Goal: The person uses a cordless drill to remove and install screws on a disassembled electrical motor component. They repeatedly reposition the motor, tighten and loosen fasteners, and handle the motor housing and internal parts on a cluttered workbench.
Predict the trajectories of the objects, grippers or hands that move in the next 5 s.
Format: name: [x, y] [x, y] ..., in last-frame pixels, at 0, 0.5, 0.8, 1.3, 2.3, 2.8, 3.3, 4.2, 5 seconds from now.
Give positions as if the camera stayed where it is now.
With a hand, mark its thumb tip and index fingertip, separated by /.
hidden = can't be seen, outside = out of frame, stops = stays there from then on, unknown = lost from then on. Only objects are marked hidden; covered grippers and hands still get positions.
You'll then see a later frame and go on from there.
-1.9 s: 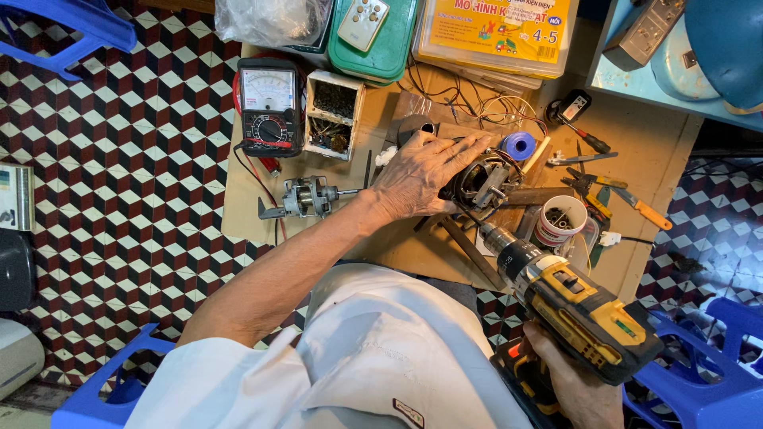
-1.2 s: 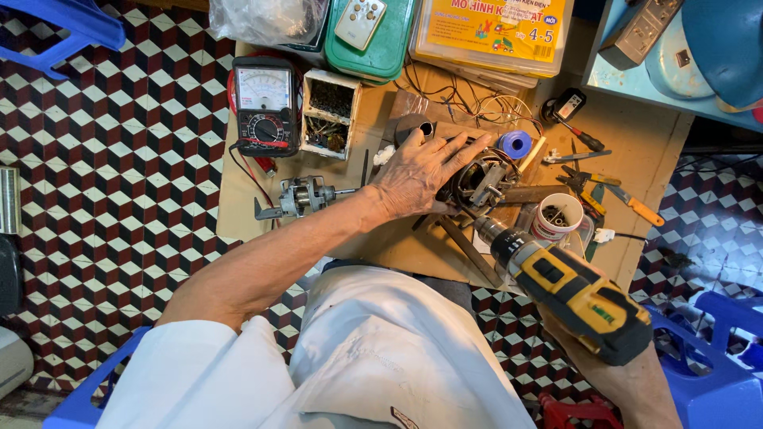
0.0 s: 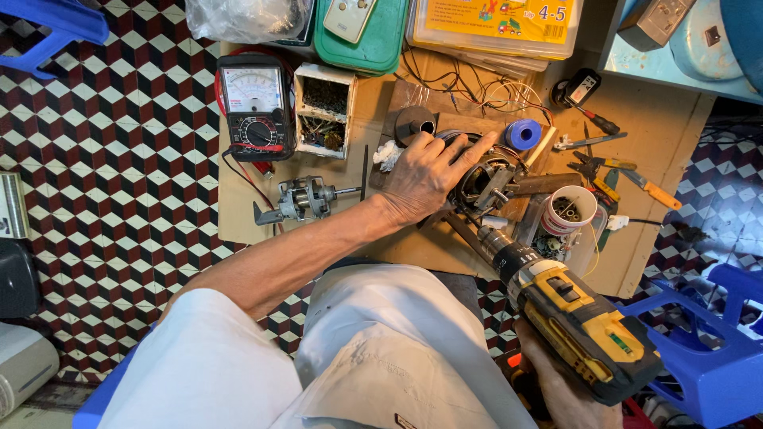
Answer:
yellow and black cordless drill: [572, 318] [569, 318] [566, 313] [563, 314] [562, 321] [555, 337] [543, 325] [550, 315] [560, 346]
left hand: [452, 168]/[493, 131] [449, 167]/[494, 131] [449, 165]/[493, 130] [445, 166]/[489, 129] [441, 163]/[475, 122] [436, 174]/[474, 133] [435, 172]/[479, 131] [439, 168]/[481, 131] [436, 170]/[478, 125]
right hand: [522, 328]/[533, 307] [521, 330]/[534, 304] [514, 330]/[527, 306] [509, 336]/[528, 302] [517, 330]/[528, 303] [517, 342]/[531, 317] [513, 347]/[529, 315] [536, 351]/[546, 309] [535, 377]/[543, 348]

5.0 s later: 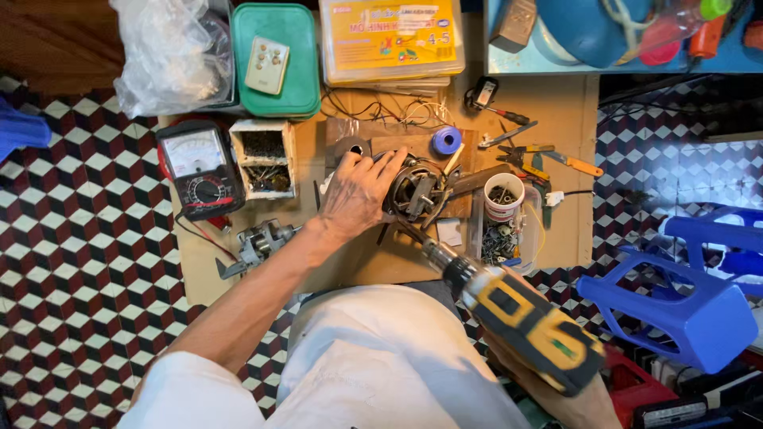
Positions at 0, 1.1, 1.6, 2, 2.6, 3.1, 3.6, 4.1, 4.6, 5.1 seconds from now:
yellow and black cordless drill: [519, 317] [568, 233] [582, 265] [582, 265] [582, 265] [582, 265] [582, 265] [565, 260] [582, 260] [652, 257]
black electric motor with gearbox: [416, 191] [410, 179] [399, 190] [418, 190] [412, 181] [414, 183] [421, 191] [426, 201] [421, 182] [424, 175]
left hand: [381, 187]/[404, 142] [381, 182]/[351, 161] [382, 191]/[358, 171] [403, 193]/[383, 174] [400, 189]/[375, 168] [402, 191]/[375, 173] [401, 193]/[382, 174] [414, 225]/[441, 167] [431, 209]/[406, 155] [436, 209]/[400, 146]
right hand: [507, 354]/[507, 324] [540, 248]/[550, 250] [414, 210]/[424, 210] [427, 201]/[441, 218] [429, 192]/[438, 204] [431, 189]/[438, 211] [466, 199]/[469, 208] [573, 271]/[567, 285] [557, 270]/[550, 270] [610, 264]/[603, 244]

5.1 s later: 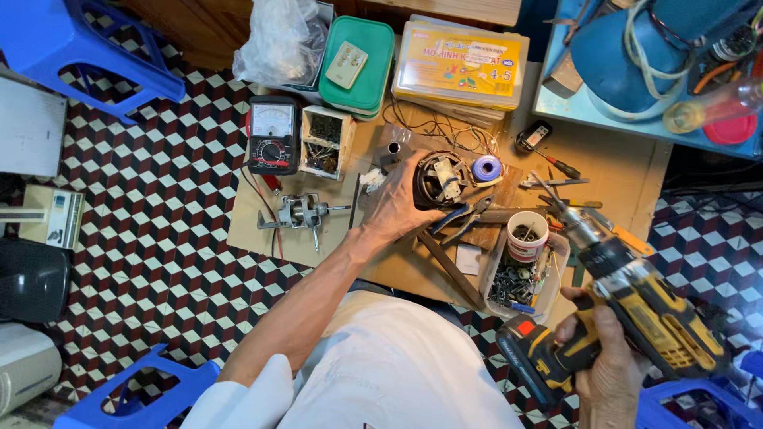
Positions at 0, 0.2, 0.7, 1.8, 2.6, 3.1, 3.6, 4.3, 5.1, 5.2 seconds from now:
yellow and black cordless drill: [638, 304] [597, 268] [592, 241] [582, 236] [580, 237] [573, 221] [572, 207] [572, 209] [563, 190] [563, 189]
black electric motor with gearbox: [441, 181] [440, 184] [444, 179] [448, 171] [447, 171] [446, 170] [446, 171] [445, 172] [443, 167] [444, 166]
left hand: [446, 215]/[426, 150] [444, 215]/[427, 153] [441, 210]/[429, 152] [446, 206]/[431, 141] [446, 206]/[430, 140] [445, 208]/[430, 139] [443, 209]/[430, 139] [441, 209]/[429, 146] [444, 199]/[435, 192] [445, 198]/[435, 192]
right hand: [597, 305]/[598, 286] [552, 280]/[559, 268] [550, 263]/[556, 255] [550, 260]/[554, 249] [548, 262]/[550, 253] [543, 252]/[545, 242] [541, 241]/[550, 245] [540, 241]/[547, 242] [538, 222]/[539, 210] [538, 220]/[541, 208]

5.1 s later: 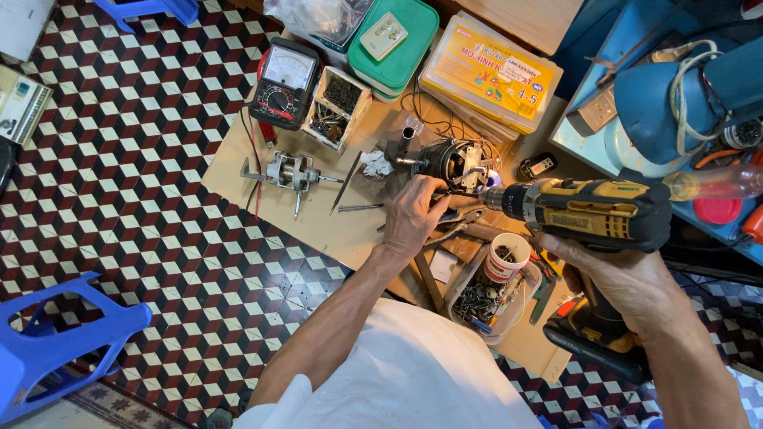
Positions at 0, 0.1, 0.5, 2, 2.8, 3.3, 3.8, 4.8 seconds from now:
yellow and black cordless drill: [581, 212] [581, 211] [589, 212] [598, 207] [600, 210] [637, 193] [597, 166] [603, 169]
left hand: [446, 198]/[440, 189] [447, 198]/[440, 188] [449, 197]/[440, 187] [449, 192]/[441, 185] [448, 193]/[442, 186] [447, 186]/[438, 177] [440, 143]/[445, 136] [442, 140]/[447, 136]
right hand: [542, 240]/[544, 230] [543, 237]/[547, 227] [551, 242]/[557, 235] [561, 239]/[567, 238] [561, 242]/[570, 242] [589, 232]/[596, 228] [554, 194]/[559, 186] [560, 191]/[563, 185]

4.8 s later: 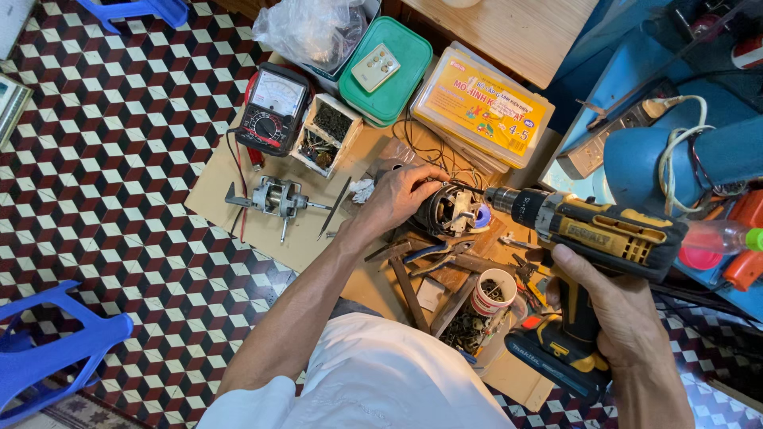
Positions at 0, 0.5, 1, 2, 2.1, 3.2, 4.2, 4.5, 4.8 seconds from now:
yellow and black cordless drill: [598, 232] [589, 232] [588, 232] [586, 238] [587, 239] [572, 220] [574, 200] [572, 198] [576, 193]
right hand: [556, 252]/[559, 241] [551, 254]/[555, 241] [548, 256]/[552, 245] [547, 256]/[549, 243] [549, 256]/[549, 245] [529, 247]/[535, 234] [524, 232]/[524, 223] [521, 228]/[522, 221] [517, 224]/[516, 218]

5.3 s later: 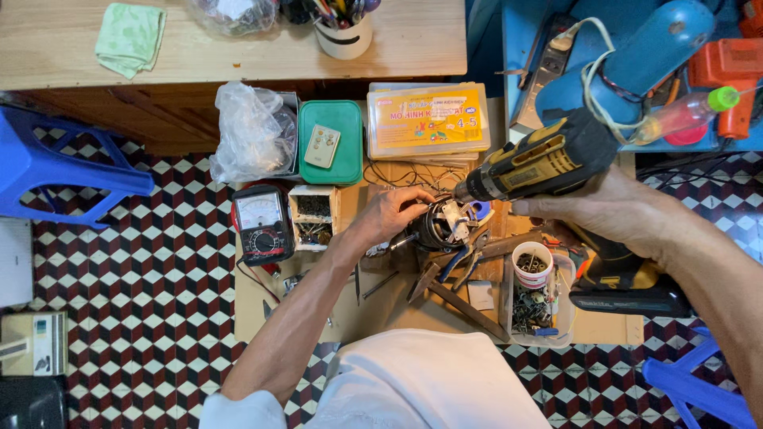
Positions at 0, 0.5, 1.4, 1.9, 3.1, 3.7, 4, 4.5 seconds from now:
yellow and black cordless drill: [542, 161] [544, 163] [563, 168] [551, 166] [598, 214] [606, 295] [578, 300] [579, 315]
left hand: [426, 207]/[433, 199] [361, 252]/[361, 248] [364, 246]/[361, 230] [428, 212]/[432, 204] [349, 231]/[346, 228] [405, 237]/[401, 229] [568, 261]/[539, 229] [567, 279]/[553, 253]
right hand: [514, 207]/[518, 203] [534, 238]/[533, 227] [527, 221]/[529, 207] [527, 214]/[525, 201] [558, 245]/[551, 232] [564, 309]/[569, 294] [542, 327]/[547, 298] [557, 327]/[558, 294]

